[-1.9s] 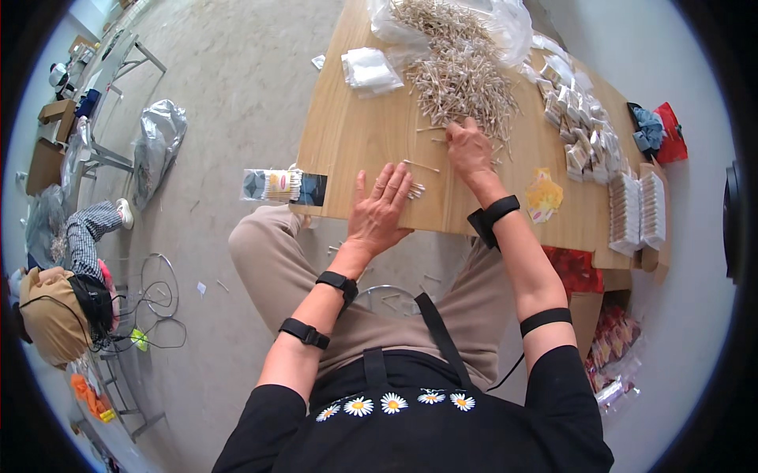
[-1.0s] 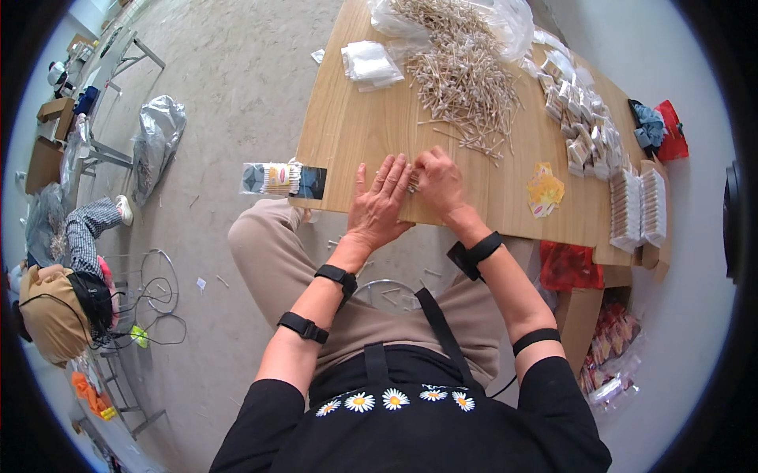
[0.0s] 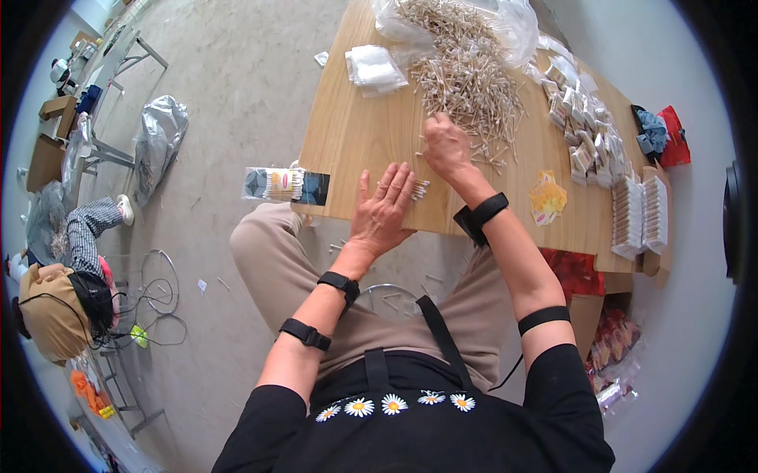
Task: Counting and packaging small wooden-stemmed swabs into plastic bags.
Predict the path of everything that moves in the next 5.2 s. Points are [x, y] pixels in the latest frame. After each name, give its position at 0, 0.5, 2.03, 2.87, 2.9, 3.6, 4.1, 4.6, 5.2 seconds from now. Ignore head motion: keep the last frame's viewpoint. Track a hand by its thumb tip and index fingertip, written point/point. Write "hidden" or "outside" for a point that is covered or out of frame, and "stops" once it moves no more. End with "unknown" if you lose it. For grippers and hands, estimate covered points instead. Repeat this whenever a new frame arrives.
right hand: [431, 140]/[430, 135] [448, 159]/[448, 154] [451, 151]/[449, 151] [471, 171]/[474, 171] [474, 168]/[476, 168] [450, 176]/[452, 171] [440, 175]/[442, 174] [488, 174]/[487, 171] [432, 178]/[427, 177]

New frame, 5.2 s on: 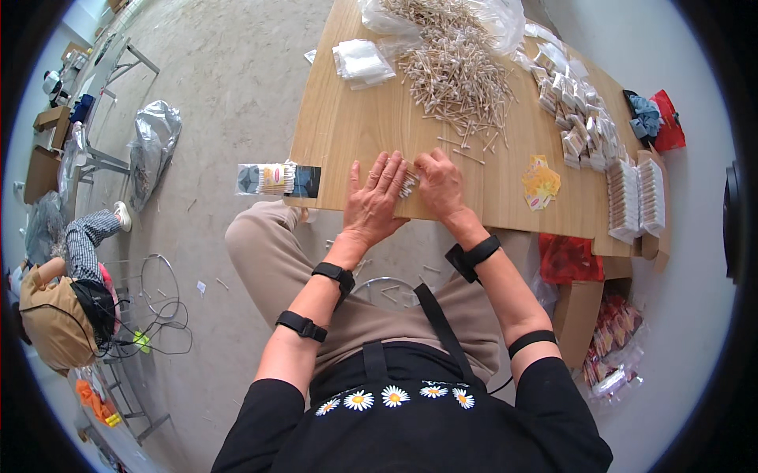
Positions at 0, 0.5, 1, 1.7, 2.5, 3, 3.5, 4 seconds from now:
bunch of wooden cotton swabs: [403, 182] [403, 182] [403, 182] [400, 185] hidden hidden hidden [374, 180]
left hand: [407, 219]/[406, 162] [407, 219]/[404, 163] [406, 216]/[402, 164] [391, 209]/[397, 163] [377, 205]/[386, 164] [376, 211]/[379, 164] [365, 207]/[367, 163] [354, 226]/[347, 190]
right hand: [423, 166]/[418, 166] [454, 165]/[454, 163] [434, 162]/[439, 142] [391, 224]/[406, 165] [387, 202]/[394, 159] [383, 207]/[390, 158] [372, 202]/[377, 160] [377, 197]/[380, 156]

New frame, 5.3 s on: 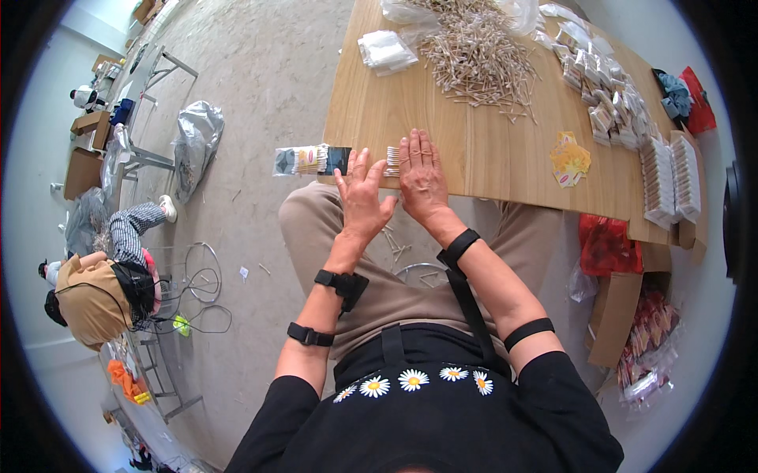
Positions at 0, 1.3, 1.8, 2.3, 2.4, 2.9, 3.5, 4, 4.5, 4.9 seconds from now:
left hand: [393, 199]/[384, 166] [381, 191]/[383, 159] [382, 188]/[384, 156] [384, 189]/[386, 152] [388, 195]/[386, 154] [392, 207]/[381, 156] unknown

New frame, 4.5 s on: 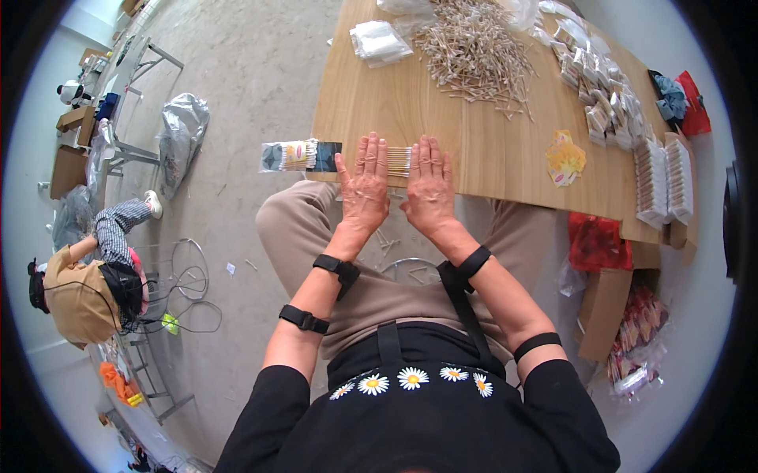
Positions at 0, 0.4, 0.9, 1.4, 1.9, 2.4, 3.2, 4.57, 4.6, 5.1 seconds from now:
bunch of wooden cotton swabs: [397, 162] [394, 161] [391, 161] [388, 160] [390, 162] [383, 161] [397, 164] [331, 155] stops
left hand: [383, 191]/[382, 142] [384, 184]/[383, 141] [384, 189]/[384, 143] [375, 200]/[368, 148] [382, 219]/[369, 162] [381, 208]/[370, 151] [346, 191]/[318, 177] [304, 148]/[307, 148] [303, 147]/[306, 148] [297, 144]/[298, 149]
right hand: [404, 200]/[417, 146] [396, 188]/[395, 145] unknown

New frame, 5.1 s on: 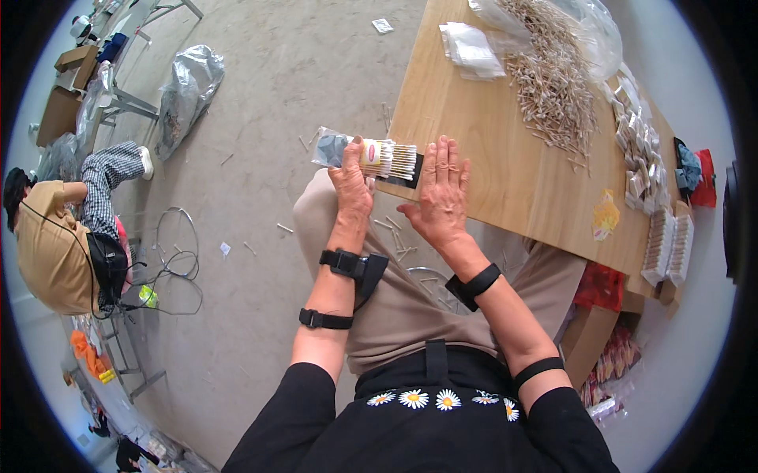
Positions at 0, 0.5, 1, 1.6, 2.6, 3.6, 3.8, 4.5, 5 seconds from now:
bunch of wooden cotton swabs: [397, 161] [389, 161] [380, 159] [376, 161] [374, 159] [370, 159] [372, 160] [371, 158] hidden
left hand: [356, 138]/[354, 144] [360, 139]/[360, 146] [333, 136]/[342, 140] [337, 139]/[341, 140] [355, 144]/[353, 145] [349, 134]/[349, 142] [352, 137]/[351, 143] [356, 139]/[354, 142] [366, 141]/[369, 142]
right hand: [400, 206]/[434, 145] [383, 201]/[412, 143] [383, 204]/[409, 141] [377, 202]/[398, 137] [377, 191]/[397, 140] [387, 189]/[388, 135] [386, 200]/[393, 141] [379, 202]/[393, 150] unknown

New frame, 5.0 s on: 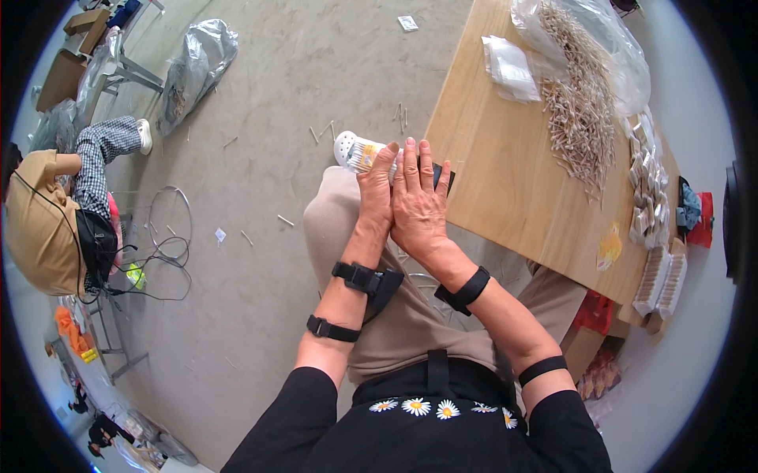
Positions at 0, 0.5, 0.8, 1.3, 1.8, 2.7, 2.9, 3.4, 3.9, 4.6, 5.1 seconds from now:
small clear plastic swab bag with yellow label: [372, 158] [338, 156] [292, 162] [402, 208] [469, 221] [550, 262] [547, 278] [568, 288] [580, 299] [553, 298] [544, 303]
left hand: [392, 146]/[394, 147] [353, 140]/[354, 139] [298, 143]/[305, 143] [418, 188]/[420, 191] [485, 204]/[478, 207] [518, 254]/[508, 186] [534, 277]/[559, 233] [560, 285]/[575, 263] [579, 299]/[606, 273] [556, 293]/[575, 279] [561, 295]/[580, 280]

